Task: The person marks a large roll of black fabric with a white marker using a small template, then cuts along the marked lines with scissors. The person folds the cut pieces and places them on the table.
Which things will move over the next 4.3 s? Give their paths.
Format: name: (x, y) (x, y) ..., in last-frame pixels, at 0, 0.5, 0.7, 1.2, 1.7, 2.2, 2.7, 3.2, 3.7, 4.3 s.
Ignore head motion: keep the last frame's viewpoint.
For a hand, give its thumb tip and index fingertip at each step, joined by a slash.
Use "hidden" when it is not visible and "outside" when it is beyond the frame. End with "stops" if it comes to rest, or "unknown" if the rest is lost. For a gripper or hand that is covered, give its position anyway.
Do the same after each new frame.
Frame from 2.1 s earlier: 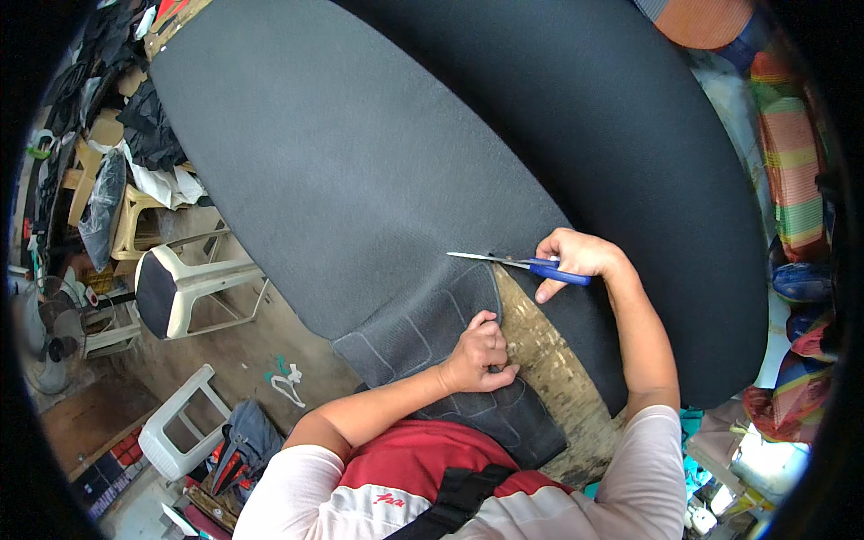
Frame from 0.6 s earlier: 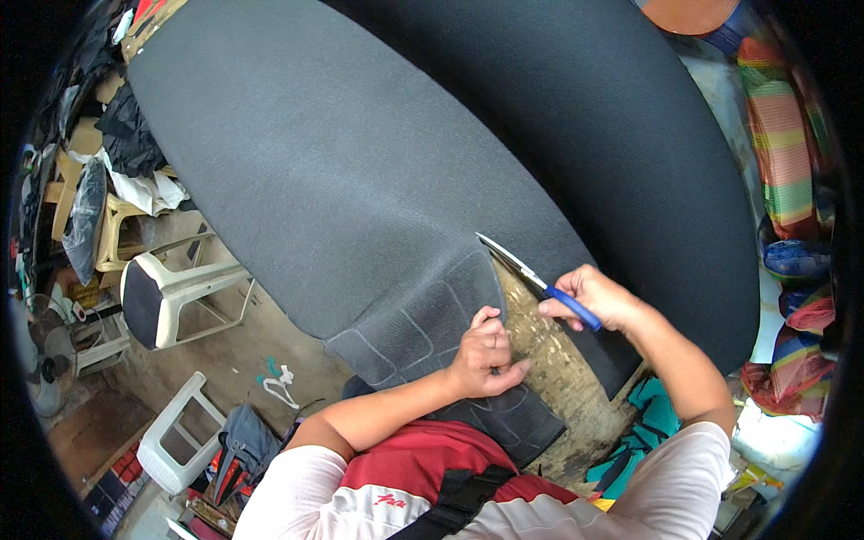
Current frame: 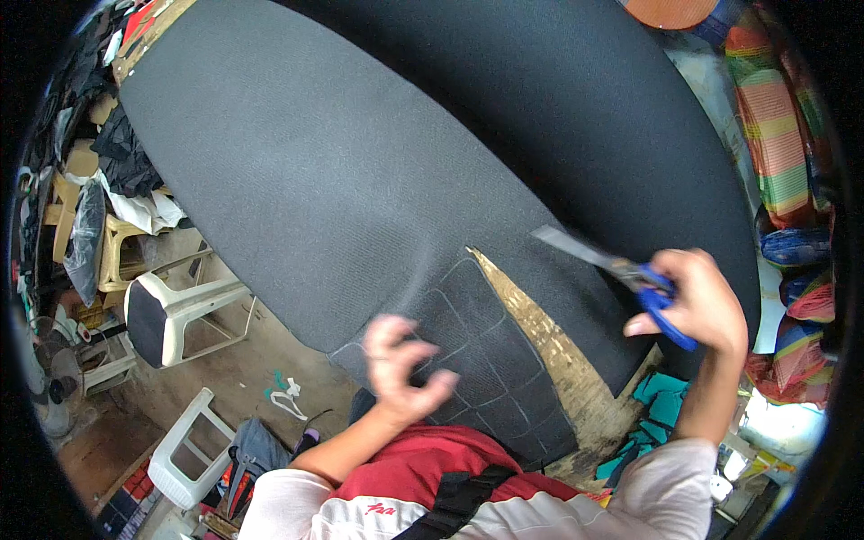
blue-handled scissors: (624, 271) (712, 372) (711, 378) (633, 474) (724, 373) (638, 325) (405, 363) (391, 296) (372, 279) (369, 283)
large black fabric roll: (574, 121) (566, 99) (566, 103) (506, 171) (536, 147) (318, 87) stops
black fabric sheet with white markings: (432, 337) (402, 331) (381, 331) (288, 328) (287, 325) (293, 329) (304, 334) (283, 336) stops
left hand: (441, 372)/(409, 356) (324, 323)/(329, 334) (290, 314)/(297, 330) (217, 315)/(213, 325) (356, 330)/(297, 306) (338, 359)/(311, 316) (322, 360)/(305, 331) (341, 369)/(326, 324) (355, 376)/(332, 323) (358, 384)/(336, 327)
right hand: (631, 330)/(663, 291) (710, 348)/(717, 371) (707, 361)/(707, 376) (632, 452)/(628, 466) (717, 362)/(709, 389) (604, 362)/(641, 346) (398, 383)/(425, 386) (388, 318)/(415, 316) (384, 317)/(419, 274) (386, 319)/(416, 270)

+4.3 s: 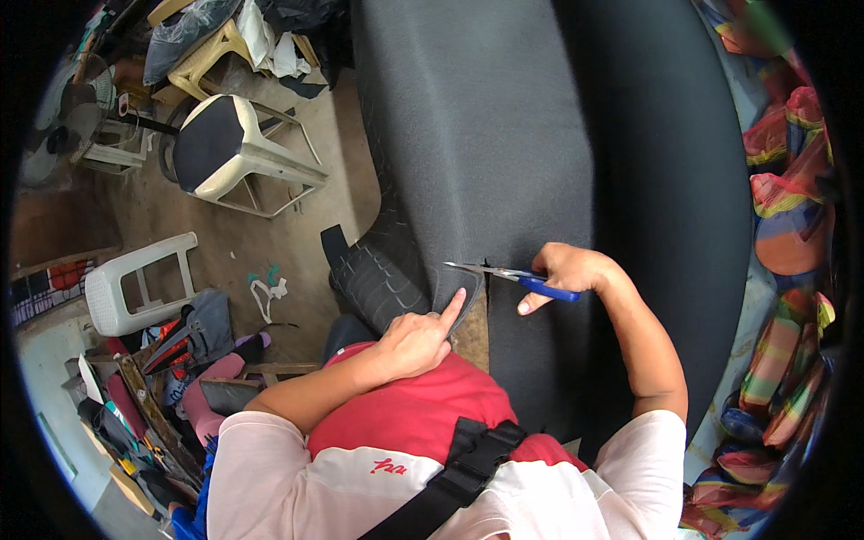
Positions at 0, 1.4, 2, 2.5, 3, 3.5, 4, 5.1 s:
blue-handled scissors: (516, 277) (499, 278) (496, 282) (495, 282) (492, 274) (475, 267) (464, 269) (611, 350)
black fabric sheet with white markings: (389, 263) (386, 252) (393, 260) (407, 286) (414, 293) (416, 291) (413, 290) (425, 252)
left hand: (441, 343)/(457, 289) (406, 253)/(444, 280) (415, 258)/(436, 277) (396, 278)/(393, 298) (403, 283)/(397, 300) (407, 284)/(398, 300) (400, 283)/(397, 299) (426, 250)/(409, 246)
right hand: (523, 313)/(548, 290) (501, 312)/(536, 290) (496, 317)/(532, 294) (497, 314)/(525, 302) (501, 306)/(516, 294) (481, 300)/(503, 279) (471, 297)/(498, 271) (594, 366)/(628, 380)

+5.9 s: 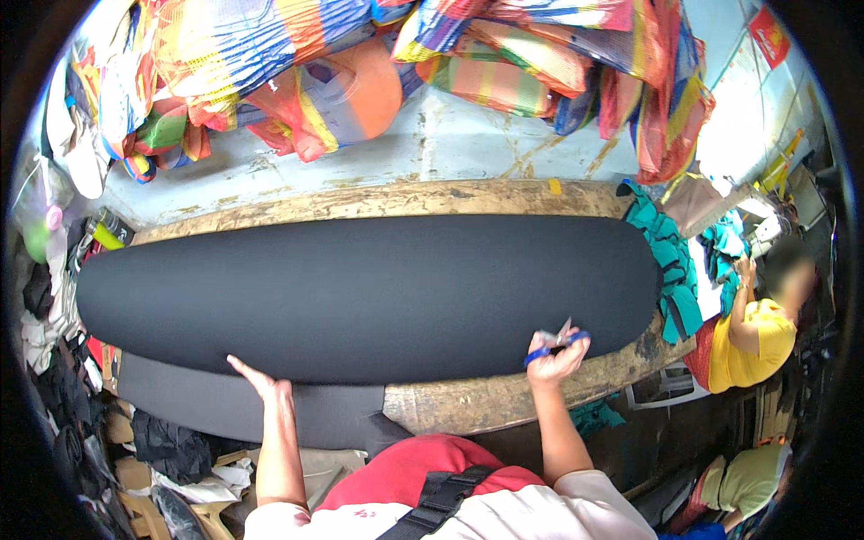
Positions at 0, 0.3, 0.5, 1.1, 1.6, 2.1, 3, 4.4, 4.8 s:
blue-handled scissors: (558, 344) (546, 243) (540, 224) (525, 198) (519, 197) (452, 307) (417, 317) (386, 307) (387, 305)
large black fabric roll: (385, 297) (365, 237) (369, 219) (363, 209) (349, 208) (341, 219) stops
black fabric sheet with white markings: (337, 432) (337, 432) (337, 432) (337, 432) (337, 432) (338, 427) (361, 438) (396, 424) (397, 422)
left hand: (225, 357)/(245, 338) (232, 282)/(253, 279) (237, 260)/(256, 266) (236, 251)/(254, 257) (379, 332)/(352, 313) (418, 382)/(415, 370) (432, 438)/(401, 440) (475, 385)/(466, 371) (482, 388)/(469, 376)
right hand: (535, 328)/(566, 332) (528, 241)/(554, 245) (521, 223)/(548, 228) (507, 200)/(533, 199) (503, 195)/(529, 192) (460, 324)/(471, 305) (428, 324)/(440, 319) (406, 309)/(400, 283) (405, 306)/(399, 284)

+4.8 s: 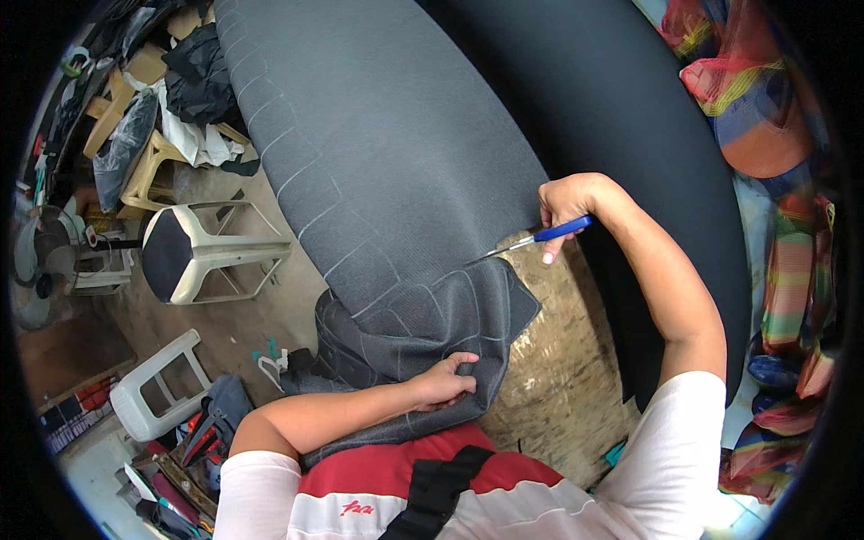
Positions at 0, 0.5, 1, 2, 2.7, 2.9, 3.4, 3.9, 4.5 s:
blue-handled scissors: (533, 239) (518, 248) (499, 258) (439, 304) (414, 281) (418, 282) (394, 254) (380, 236) (360, 213)
black fabric sheet with white markings: (385, 304) (387, 317) (385, 328) (368, 353) (336, 332) (324, 306) (305, 250) (296, 221) (285, 212)
left hand: (476, 388)/(478, 361) (474, 390)/(476, 362) (476, 395)/(481, 365) (393, 329)/(378, 294) (363, 318)/(362, 300) (347, 299)/(353, 288) (317, 202)/(306, 196) (303, 204)/(296, 185) (307, 205)/(301, 192)
right hand: (547, 267)/(560, 241) (532, 273)/(544, 252) (516, 285)/(526, 264) (424, 330)/(450, 336) (398, 308)/(430, 322) (397, 300)/(427, 313) (377, 278)/(407, 287) (357, 258)/(387, 271) (333, 235)/(370, 248)

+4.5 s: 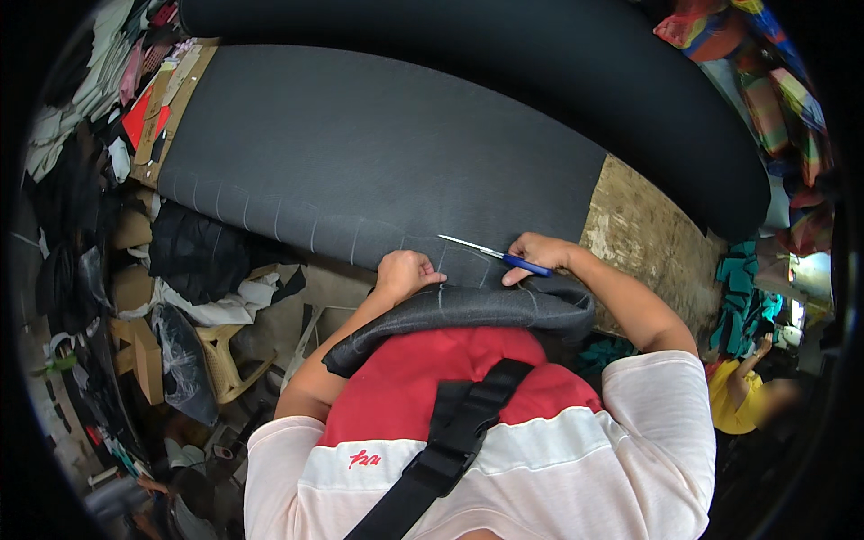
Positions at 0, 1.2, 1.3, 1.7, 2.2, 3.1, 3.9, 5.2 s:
blue-handled scissors: (499, 255) (434, 235) (430, 233) (395, 221) (365, 213) (326, 205) (266, 183) (191, 165)
black fabric sheet with white markings: (432, 297) (379, 252) (379, 251) (373, 245) (353, 241) (298, 227) (285, 217) (274, 206)
left hand: (445, 279)/(425, 273) (443, 274)/(430, 273) (443, 273)/(430, 273) (444, 273)/(434, 273) (434, 267)/(426, 271) (300, 223)/(267, 225) (325, 227)/(283, 225) (329, 227)/(286, 227)
right hand: (500, 284)/(523, 271) (431, 262)/(456, 250) (428, 261)/(453, 249) (394, 248)/(424, 235) (360, 243)/(392, 228) (322, 234)/(345, 218) (263, 208)/(287, 196) (184, 185)/(213, 174)

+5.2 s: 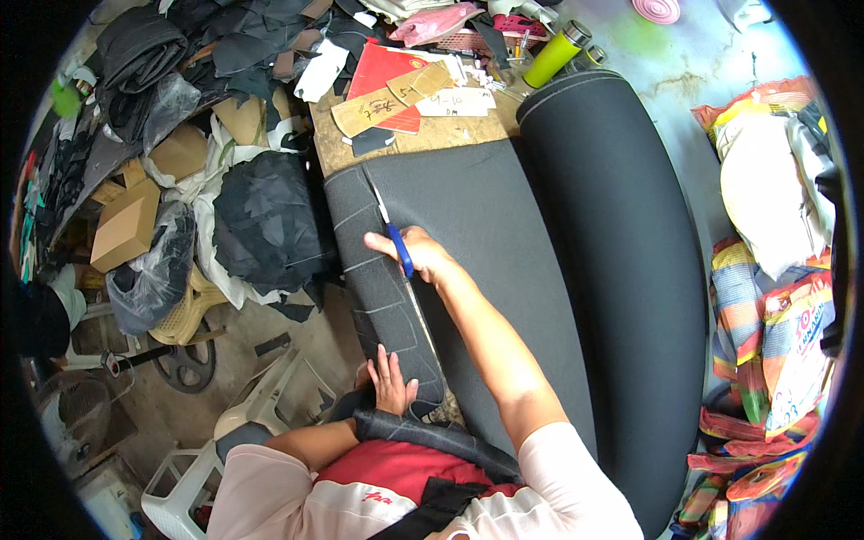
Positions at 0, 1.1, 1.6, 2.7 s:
blue-handled scissors: (389, 224) (542, 358) hidden hidden
black fabric sheet with white markings: (391, 317) (384, 374) (630, 412) (608, 501)
left hand: (416, 381)/(391, 354) (360, 328)/(357, 352) (702, 421)/(714, 388) (515, 354)/(497, 301)
right hand: (366, 238)/(394, 257) (525, 382)/(551, 369) (590, 496)/(585, 477) outside/(656, 539)

